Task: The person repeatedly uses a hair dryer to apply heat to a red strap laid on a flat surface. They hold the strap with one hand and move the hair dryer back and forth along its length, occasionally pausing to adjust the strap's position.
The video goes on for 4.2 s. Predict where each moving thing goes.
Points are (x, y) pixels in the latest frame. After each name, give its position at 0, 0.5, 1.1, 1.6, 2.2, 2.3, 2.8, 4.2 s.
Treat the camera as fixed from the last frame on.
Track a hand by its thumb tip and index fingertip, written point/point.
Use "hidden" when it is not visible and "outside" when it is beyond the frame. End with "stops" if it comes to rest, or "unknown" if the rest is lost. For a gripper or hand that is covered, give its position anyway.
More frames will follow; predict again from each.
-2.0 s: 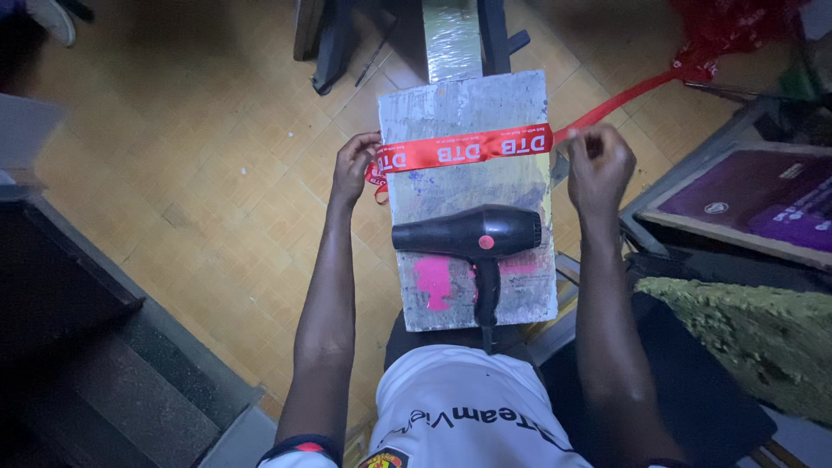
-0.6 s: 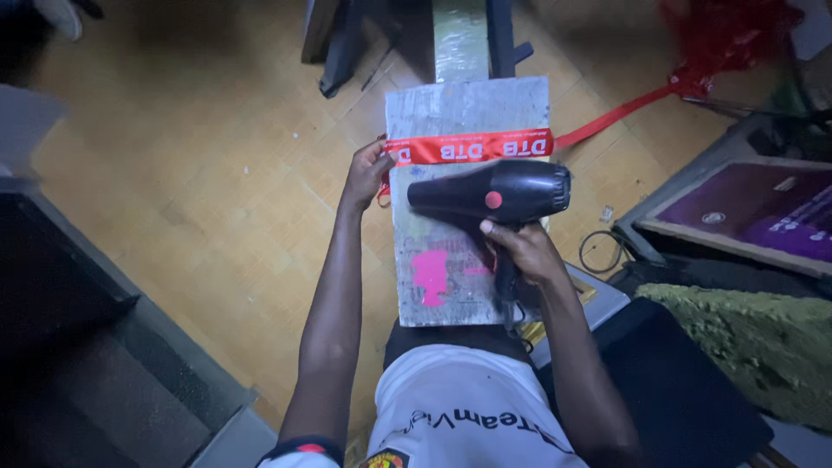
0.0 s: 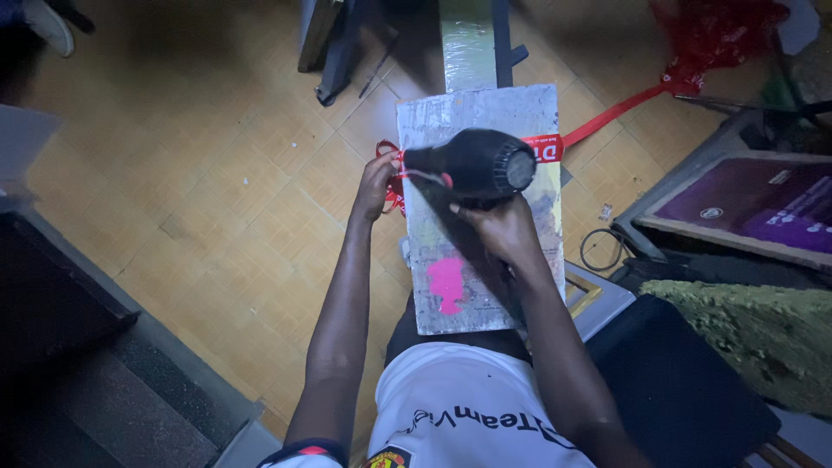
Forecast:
black hair dryer: (476, 169) (495, 165) (538, 171) (559, 165) (539, 173) (581, 164) (623, 170) (609, 168)
red strap with white DTB lettering: (541, 148) (418, 162) (461, 157) (471, 155) (459, 156) (478, 154) stops
right hand: (446, 210)/(470, 185) (477, 203)/(490, 182) (532, 206)/(539, 200) (549, 202)/(563, 200) (541, 213)/(543, 203) (566, 203)/(572, 194) (595, 202)/(612, 193) (583, 202)/(598, 203)

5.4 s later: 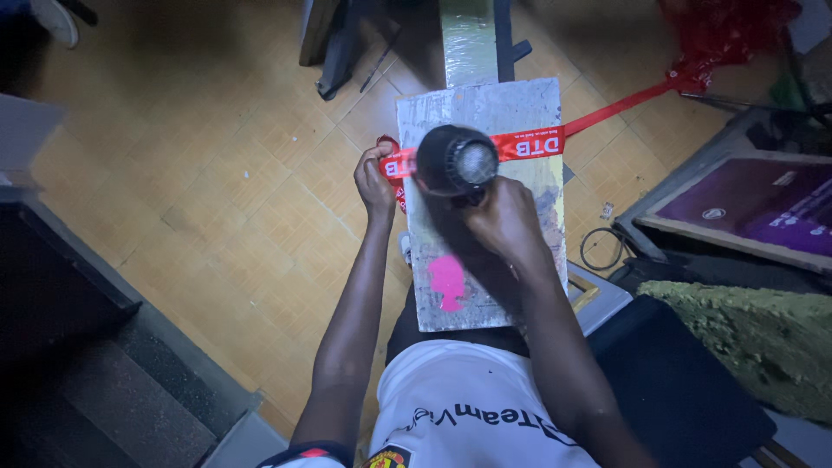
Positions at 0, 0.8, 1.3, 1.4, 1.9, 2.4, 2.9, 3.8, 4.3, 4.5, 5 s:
black hair dryer: (454, 164) (438, 155) (483, 157) (510, 153) (552, 161) (632, 151) (575, 160) (456, 189) (498, 213) (502, 221) (509, 230)
red strap with white DTB lettering: (507, 146) (494, 148) (427, 158) (441, 156) (465, 155) (473, 152) (470, 152) (478, 146) (480, 151) stops
left hand: (375, 159)/(393, 150) (370, 160)/(377, 161) (367, 159)/(373, 163) (367, 158)/(374, 162) (390, 158)/(393, 158) (390, 154)/(391, 157) (384, 157)/(386, 160) (385, 150)/(393, 162) (400, 160)/(401, 161) (402, 167)/(399, 162) (405, 171)/(404, 163)
right hand: (469, 208)/(474, 208) (452, 199)/(454, 197) (492, 204)/(497, 202) (510, 196)/(519, 193) (543, 202)/(550, 205) (588, 182)/(605, 187) (559, 204)/(570, 201) (448, 223)/(464, 193) (479, 245)/(484, 252) (482, 251)/(494, 246) (523, 199)/(517, 196)

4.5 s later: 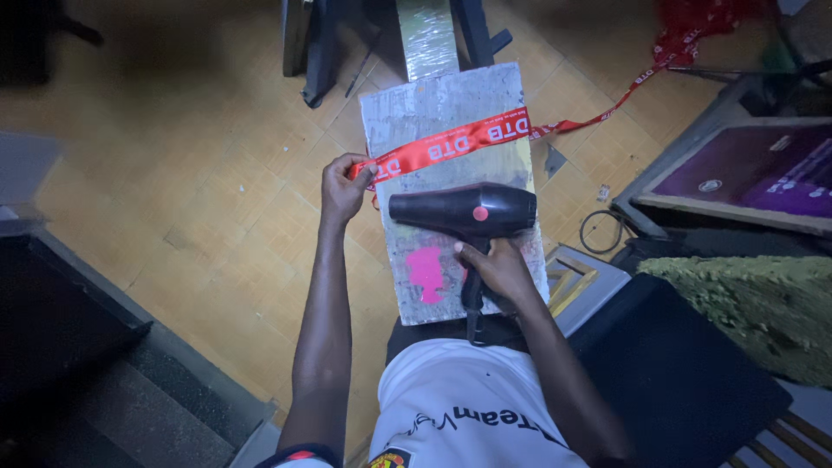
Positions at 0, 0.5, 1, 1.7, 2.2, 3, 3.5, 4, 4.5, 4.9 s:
red strap with white DTB lettering: (451, 144) (452, 146) (431, 161) (454, 159) (443, 148) (446, 144) (443, 149) (442, 147) (443, 145) (444, 139)
left hand: (376, 168)/(373, 163) (377, 171)/(375, 164) (351, 164)/(352, 161) (420, 153)/(429, 135) (351, 150)/(361, 151) (353, 151)/(354, 158) (359, 153)/(359, 161) (362, 160)/(364, 158) (356, 158)/(363, 144) (357, 157)/(369, 143)
right hand: (456, 244)/(471, 238) (487, 188)/(482, 185) (486, 159)/(503, 156) (476, 136)/(465, 136) (507, 121)/(502, 129) (535, 111)/(535, 117) (526, 118)/(526, 121) (523, 117)/(522, 110) (501, 264)/(497, 266) (465, 269)/(480, 257)

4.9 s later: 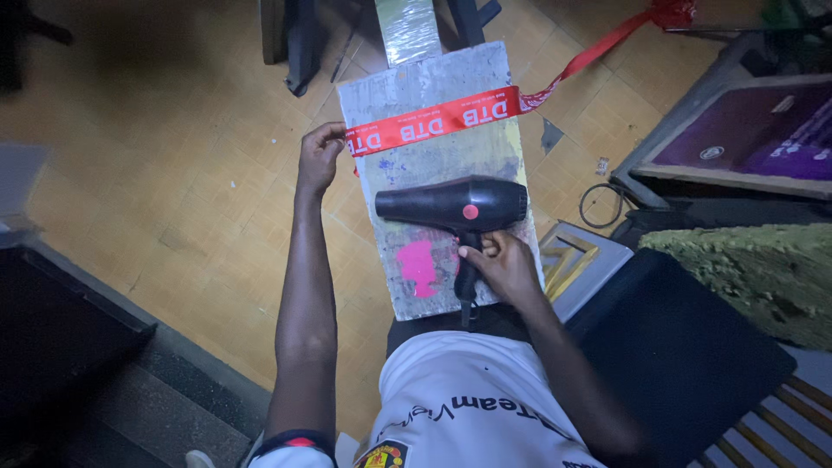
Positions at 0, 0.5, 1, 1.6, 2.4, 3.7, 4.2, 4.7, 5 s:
black hair dryer: (463, 208) (495, 206) (585, 116) (555, 108) (541, 114) (445, 138) (426, 138) (424, 133) (366, 132)
red strap with white DTB lettering: (434, 121) (429, 123) (423, 126) (425, 125) (422, 127) (403, 134) (389, 137) (393, 137) (449, 120)
left hand: (344, 146)/(355, 130) (343, 146)/(353, 136) (346, 148)/(353, 134) (348, 153)/(356, 135) (345, 150)/(356, 134) (349, 151)/(355, 134) (338, 151)/(347, 133) (336, 150)/(342, 142) (333, 146)/(338, 144)
right hand: (463, 255)/(477, 242) (467, 244)/(473, 227) (544, 163)/(552, 174) (529, 156)/(550, 161) (523, 161)/(538, 167) (461, 180)/(473, 175) (449, 181)/(460, 178) (442, 176)/(456, 173) (401, 177)/(409, 168)

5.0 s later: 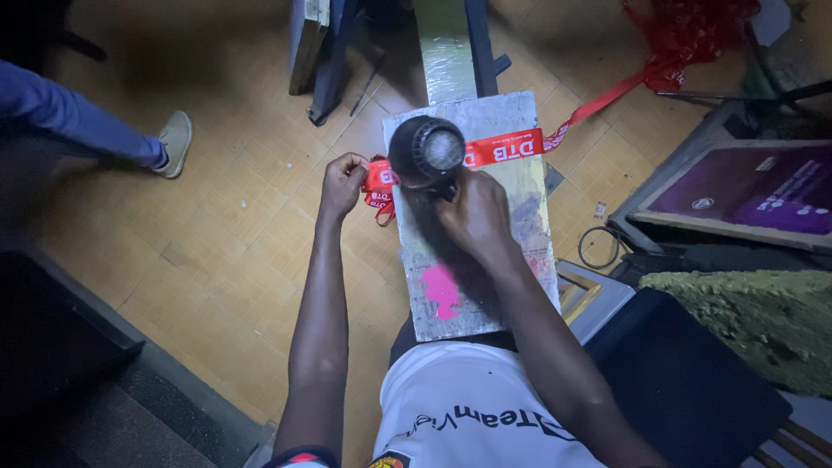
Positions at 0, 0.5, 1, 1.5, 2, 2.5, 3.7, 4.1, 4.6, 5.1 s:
black hair dryer: (425, 153) (440, 160) (484, 162) (596, 144) (486, 155) (429, 173) (423, 165) (460, 199) (481, 227) (501, 223)
red strap with white DTB lettering: (476, 153) (491, 148) (430, 162) (454, 157) (418, 165) (470, 153) (468, 154) (452, 156) stops
right hand: (441, 199)/(448, 191) (458, 200)/(465, 199) (488, 205)/(501, 206) (566, 187)/(583, 192) (491, 202)/(496, 195) (446, 213)/(449, 203) (440, 208)/(445, 203) (452, 235)/(472, 210) (460, 255)/(467, 266) (501, 252)/(503, 258)

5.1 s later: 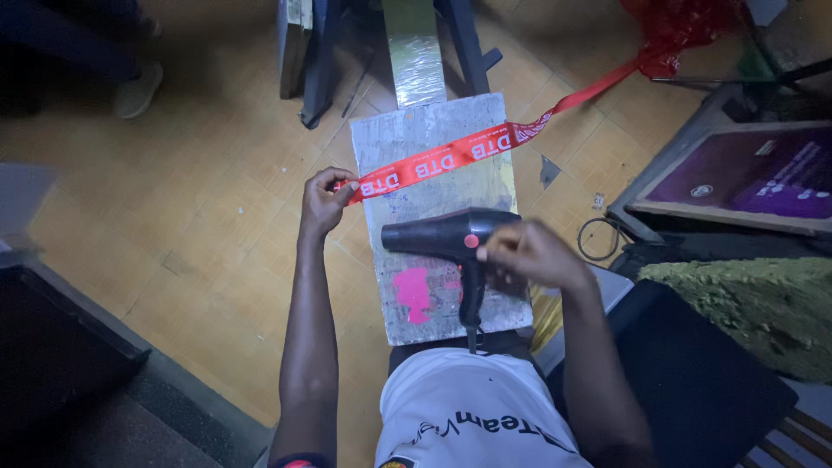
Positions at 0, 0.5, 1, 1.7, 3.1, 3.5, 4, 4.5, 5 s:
black hair dryer: (463, 238) (463, 238) (463, 238) (463, 238) (463, 238) (463, 238) (463, 238) (463, 238) (482, 235)
red strap with white DTB lettering: (435, 162) (422, 168) (411, 175) (426, 174) (444, 162) (447, 160) (446, 157) (444, 153) (444, 148)
left hand: (358, 188)/(355, 181) (354, 178)/(353, 175) (326, 180)/(325, 174) (357, 175)/(361, 172) (359, 174)/(358, 176) (375, 172)/(375, 175) (365, 169)/(365, 156) stops
right hand: (480, 257)/(483, 264) (485, 156)/(481, 151) (483, 165)/(478, 159) (497, 160)/(487, 156) (527, 132)/(525, 119) (524, 131)/(525, 120) (558, 153)/(556, 153) (511, 255)/(521, 264) (472, 269)/(496, 263)

